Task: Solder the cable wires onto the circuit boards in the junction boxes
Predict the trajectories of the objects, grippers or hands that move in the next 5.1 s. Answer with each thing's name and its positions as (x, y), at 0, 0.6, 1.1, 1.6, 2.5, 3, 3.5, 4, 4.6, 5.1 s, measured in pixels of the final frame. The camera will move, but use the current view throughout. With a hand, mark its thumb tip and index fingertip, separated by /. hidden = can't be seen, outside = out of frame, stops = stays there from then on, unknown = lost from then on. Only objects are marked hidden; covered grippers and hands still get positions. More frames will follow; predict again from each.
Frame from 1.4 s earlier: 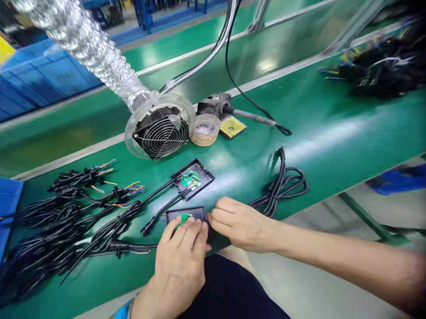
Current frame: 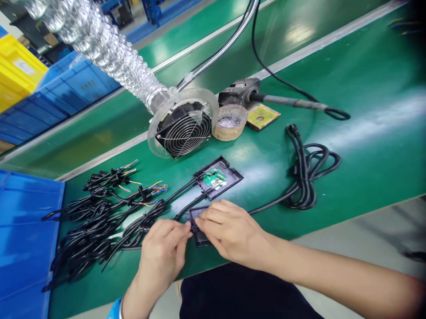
black junction box with cables attached: (205, 225) (208, 218) (209, 221) (221, 240) (218, 232) stops
black junction box with cables attached: (218, 178) (218, 178) (218, 178) (215, 181) (211, 191) (211, 189) (210, 184) (198, 184) (192, 190) (193, 189)
left hand: (187, 229)/(192, 228) (185, 227)/(189, 228) (210, 244)/(213, 226) (206, 253)/(212, 231) (210, 210)/(203, 179) (212, 199)/(213, 174) (215, 197)/(217, 181) (209, 203)/(217, 179) (176, 201)/(180, 200) (173, 191)/(177, 197)
right hand: (202, 223)/(198, 227) (197, 229)/(200, 231) (220, 242)/(211, 229) (157, 211)/(154, 212) (362, 160)/(320, 185) (234, 179)/(227, 180) (232, 185)/(230, 187) (224, 176)/(220, 182) (189, 193)/(183, 195) (187, 189)/(181, 190)

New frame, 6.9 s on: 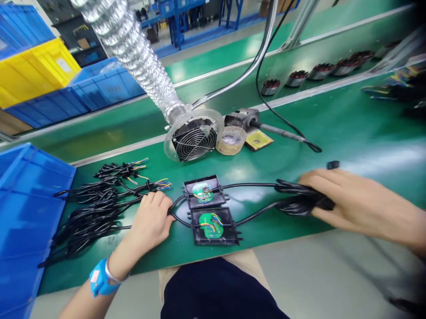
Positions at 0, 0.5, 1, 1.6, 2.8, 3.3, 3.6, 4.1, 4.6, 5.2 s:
black junction box with cables attached: (213, 226) (147, 235) (5, 181) (112, 142) (71, 152) stops
black junction box with cables attached: (204, 192) (132, 174) outside (106, 131) (73, 142) stops
black junction box with green board: hidden hidden hidden hidden hidden hidden hidden outside (165, 187) (214, 186)
black junction box with green board: hidden hidden hidden hidden hidden hidden hidden outside (176, 224) (220, 221)
left hand: (170, 214)/(170, 209) (44, 237)/(43, 233) unknown

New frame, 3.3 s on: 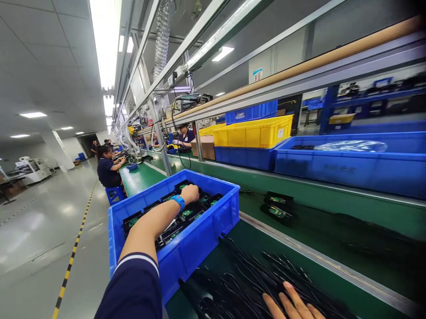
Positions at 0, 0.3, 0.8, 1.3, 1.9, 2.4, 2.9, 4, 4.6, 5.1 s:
left hand: (199, 195)/(196, 190) (190, 190)/(187, 185) (186, 177)/(183, 173) unknown

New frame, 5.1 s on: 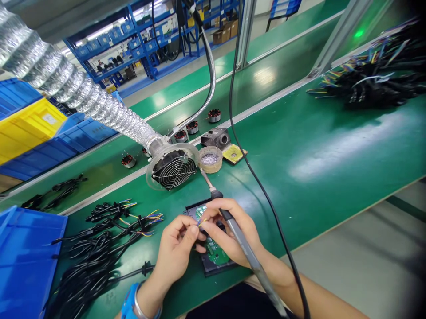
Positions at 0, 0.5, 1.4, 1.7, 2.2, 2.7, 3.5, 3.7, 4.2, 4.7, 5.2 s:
soldering iron: (240, 237) (231, 215) (216, 171) (213, 170) (214, 169) (215, 174) (222, 175) (223, 188) (227, 171) stops
short black cable with colored wires: (190, 236) (180, 212) (179, 205) (179, 205) (179, 206) (179, 207) (180, 207) (182, 204) stops
left hand: (199, 225)/(199, 230) (198, 212)/(198, 216) (193, 208)/(196, 208) (192, 208)/(197, 208) (192, 208)/(197, 208) (192, 208)/(196, 208) (194, 213)/(196, 216) (195, 210)/(197, 214) (195, 209)/(200, 209) stops
right hand: (206, 221)/(208, 207) (219, 229)/(211, 222) (229, 206)/(218, 201) (229, 204)/(217, 199) (228, 203)/(217, 199) (229, 214)/(216, 206) (230, 208)/(221, 196) (221, 211)/(212, 200) (231, 208)/(220, 191) (234, 211)/(224, 204) (234, 211)/(223, 203)

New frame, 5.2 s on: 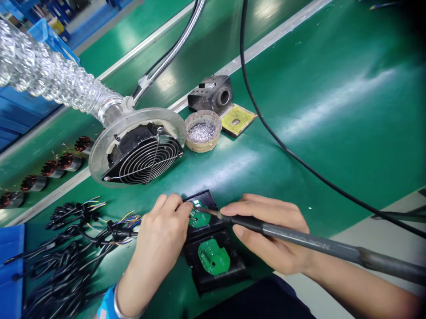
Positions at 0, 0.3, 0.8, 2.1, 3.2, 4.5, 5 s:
black junction box with green board: (199, 214) (199, 214) (199, 214) (201, 215) (201, 214) (190, 212) (190, 212)
soldering iron: (283, 233) (284, 233) (286, 266) (307, 247) (283, 262) (228, 251) (240, 256)
short black cable with colored wires: (160, 223) (161, 224) (160, 224) (146, 233) stops
short black cable with colored wires: hidden hidden hidden hidden hidden (69, 233) (62, 256)
left hand: (184, 210)/(189, 207) (184, 212)/(188, 208) (184, 212)/(189, 209) (190, 217)/(194, 224) (189, 217)/(193, 227) (77, 249)/(87, 241) (5, 301)/(46, 265)
right hand: (239, 222)/(223, 215) (240, 221)/(223, 214) (245, 240)/(227, 231) (252, 227)/(237, 209) (244, 241)/(225, 235) (204, 246)/(191, 228) (208, 237)/(196, 228)

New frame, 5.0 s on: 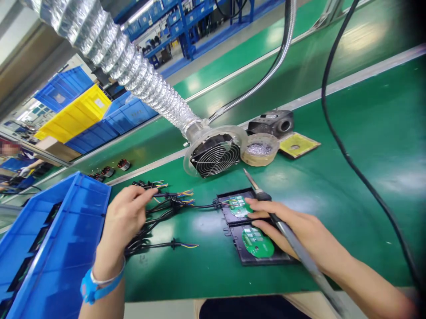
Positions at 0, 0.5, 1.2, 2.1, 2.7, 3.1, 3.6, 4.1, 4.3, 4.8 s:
soldering iron: (290, 235) (286, 233) (292, 235) (351, 264) (350, 262) (341, 267) (411, 271) (370, 251) (366, 250) (365, 261)
short black cable with colored wires: (154, 195) (146, 188) (149, 187) (276, 275) (264, 240) (259, 232) (220, 231) (211, 221) stops
left hand: (141, 198)/(156, 191) (152, 229)/(162, 221) (159, 190)/(157, 190) (272, 244)/(269, 258) (264, 231)/(267, 234) (255, 220)/(248, 225) (242, 226)/(248, 232) (246, 225)/(246, 227) stops
right hand: (258, 218)/(250, 205) (258, 218)/(249, 204) (264, 214)/(253, 205) (281, 234)/(290, 215) (279, 230)/(287, 214) (282, 237)/(289, 227) (343, 248)/(327, 217) (321, 243)/(300, 230) (319, 245)/(299, 229) (321, 250)/(297, 235)

